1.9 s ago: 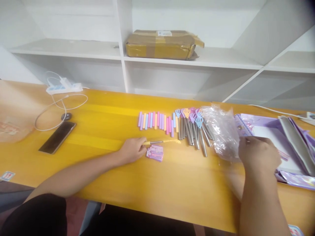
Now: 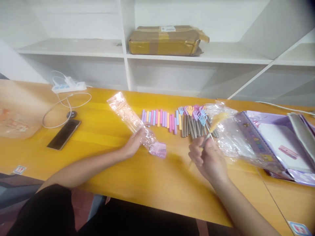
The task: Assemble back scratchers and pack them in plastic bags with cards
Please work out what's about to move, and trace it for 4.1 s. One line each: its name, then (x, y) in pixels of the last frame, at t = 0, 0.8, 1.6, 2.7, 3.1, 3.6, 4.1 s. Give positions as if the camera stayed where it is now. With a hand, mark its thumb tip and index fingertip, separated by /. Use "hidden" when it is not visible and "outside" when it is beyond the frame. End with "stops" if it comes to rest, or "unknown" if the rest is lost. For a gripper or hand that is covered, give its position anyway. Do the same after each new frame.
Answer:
yellow back scratcher: (207, 138) (173, 149) (171, 150) (169, 154) (164, 153) (155, 139) (150, 136)
clear plastic bag: (133, 121) (120, 112) (119, 113) (132, 114) (137, 118) (126, 103) (129, 116)
left hand: (146, 129)/(153, 127) (134, 113)/(143, 116) (150, 132)/(152, 128) (159, 146)/(160, 145) (161, 151)/(162, 151) (147, 131)/(151, 131) (153, 139)/(157, 140)
right hand: (212, 136)/(203, 144) (175, 151)/(168, 150) (173, 151)/(170, 157) (169, 156)/(171, 165) (164, 155)/(165, 163) (168, 155)/(165, 162) (168, 158)/(164, 149)

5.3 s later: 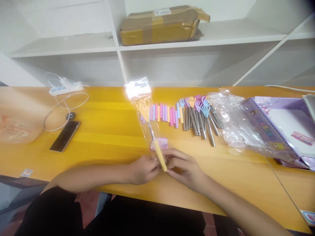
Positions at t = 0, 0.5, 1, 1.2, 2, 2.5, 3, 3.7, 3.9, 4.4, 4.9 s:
yellow back scratcher: (154, 137) (150, 144) (149, 144) (150, 144) (147, 137) (147, 137) (147, 138) (148, 138) stops
clear plastic bag: (149, 125) (148, 144) (148, 143) (149, 143) (144, 134) (144, 133) (144, 134) (144, 134) (145, 134) stops
left hand: (162, 169)/(170, 170) (161, 166)/(169, 173) (155, 149)/(163, 174) (158, 151)/(162, 156) (162, 157)/(163, 159) (165, 163)/(163, 159) (166, 165)/(163, 164) (167, 165)/(166, 163) (167, 166)/(166, 161) (168, 171)/(163, 164) (166, 169)/(164, 166)
right hand: (165, 169)/(167, 172) (164, 173)/(165, 169) (170, 178)/(164, 173) (171, 176)/(166, 174) (167, 162)/(165, 162) (166, 159)/(164, 161) (165, 162)/(165, 158) (163, 161)/(171, 157) (163, 161)/(174, 163) (161, 163)/(162, 171) (163, 161)/(165, 170)

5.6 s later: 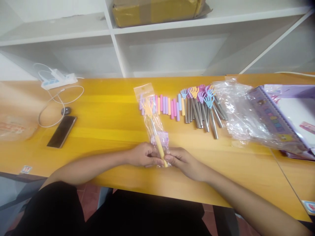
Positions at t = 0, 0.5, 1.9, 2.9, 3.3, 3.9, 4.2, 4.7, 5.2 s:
yellow back scratcher: (156, 132) (161, 134) (166, 134) (157, 178) (157, 177) (157, 178) (158, 179) (159, 178) (161, 179)
clear plastic bag: (154, 126) (161, 129) (166, 129) (157, 175) (157, 175) (157, 175) (158, 177) (160, 176) (162, 176)
pink card with white back: (162, 136) (162, 136) (162, 136) (162, 136) (162, 135) (163, 143) (157, 149) (162, 146) (164, 144)
left hand: (165, 166)/(162, 167) (163, 163)/(160, 169) (165, 166)/(162, 165) (156, 134)/(152, 129) (156, 133)/(153, 136) (156, 130)/(157, 134) (156, 131)/(158, 139) (156, 134)/(160, 132) (160, 142)/(165, 135)
right hand: (165, 157)/(167, 166) (168, 160)/(168, 169) (167, 151)/(168, 152) (165, 138)/(166, 131) (165, 137)/(168, 135) (172, 145)/(171, 145) (169, 148)/(165, 148) (172, 145)/(170, 147) (174, 146)/(173, 150)

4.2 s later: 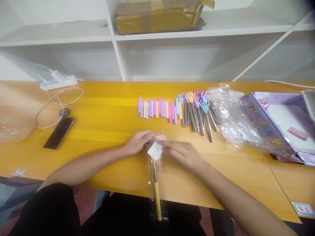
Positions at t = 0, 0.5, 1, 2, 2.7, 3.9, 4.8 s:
yellow back scratcher: (156, 182) (157, 181) (159, 181) (160, 182) (159, 182) (160, 182) (163, 181)
clear plastic bag: (156, 179) (158, 178) (160, 179) (160, 179) (159, 179) (160, 179) (164, 177)
pink card with white back: (156, 151) (160, 148) (162, 147) (165, 149) (168, 141) (171, 130) (170, 129)
left hand: (154, 134)/(156, 141) (154, 136)/(159, 135) (158, 144)/(163, 138) (158, 143)/(163, 138) (158, 140)/(161, 136) (157, 145)/(163, 130) (152, 145)/(165, 129)
right hand: (167, 150)/(163, 151) (170, 147)/(168, 150) (172, 149)/(171, 152) (172, 150)/(175, 155) (172, 144)/(176, 147) (175, 133)/(178, 135) (176, 134)/(176, 130)

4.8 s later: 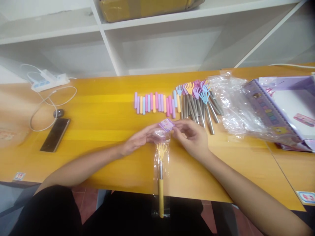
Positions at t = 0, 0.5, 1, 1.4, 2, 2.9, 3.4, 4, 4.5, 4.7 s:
pink card with white back: (166, 125) (165, 128) (163, 134) (162, 136) (161, 137) (160, 138) (161, 136) (157, 136) stops
left hand: (148, 143)/(161, 125) (149, 143)/(163, 125) (150, 145)/(164, 126) (149, 144)/(163, 126) (147, 141)/(163, 126) (156, 144)/(162, 133) (156, 142)/(158, 142) (157, 141)/(150, 134) stops
right hand: (174, 129)/(174, 125) (174, 129)/(169, 126) (173, 132)/(164, 128) (174, 136)/(163, 131) (175, 132)/(169, 130) (173, 144)/(164, 140) (167, 136)/(171, 133) (158, 139)/(161, 142) (160, 140)/(162, 142) (161, 141)/(162, 142)

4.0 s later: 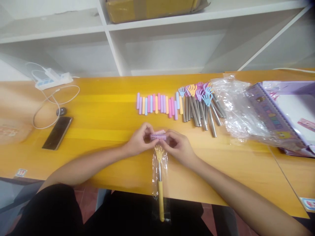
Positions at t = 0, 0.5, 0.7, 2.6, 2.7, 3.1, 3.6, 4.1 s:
yellow back scratcher: (160, 181) (161, 181) (162, 181) (291, 108) (297, 110) (284, 115) (298, 112) (298, 112)
clear plastic bag: (160, 178) (161, 179) (162, 179) (289, 106) (297, 106) (283, 113) (296, 110) (296, 110)
pink card with white back: (158, 137) (159, 137) (160, 138) (269, 85) (301, 67) hidden hidden hidden
left hand: (159, 141)/(152, 134) (157, 141)/(151, 135) (156, 142)/(152, 136) (156, 142)/(155, 136) (156, 141)/(155, 135) (155, 139)/(155, 136) (151, 136)/(151, 136) (150, 134)/(149, 136)
right hand: (160, 140)/(163, 143) (162, 141)/(163, 143) (163, 142)/(164, 143) (285, 106)/(284, 110) (289, 107)/(288, 107) (279, 114)/(277, 120) (285, 91)/(279, 91) (210, 113)/(215, 119)

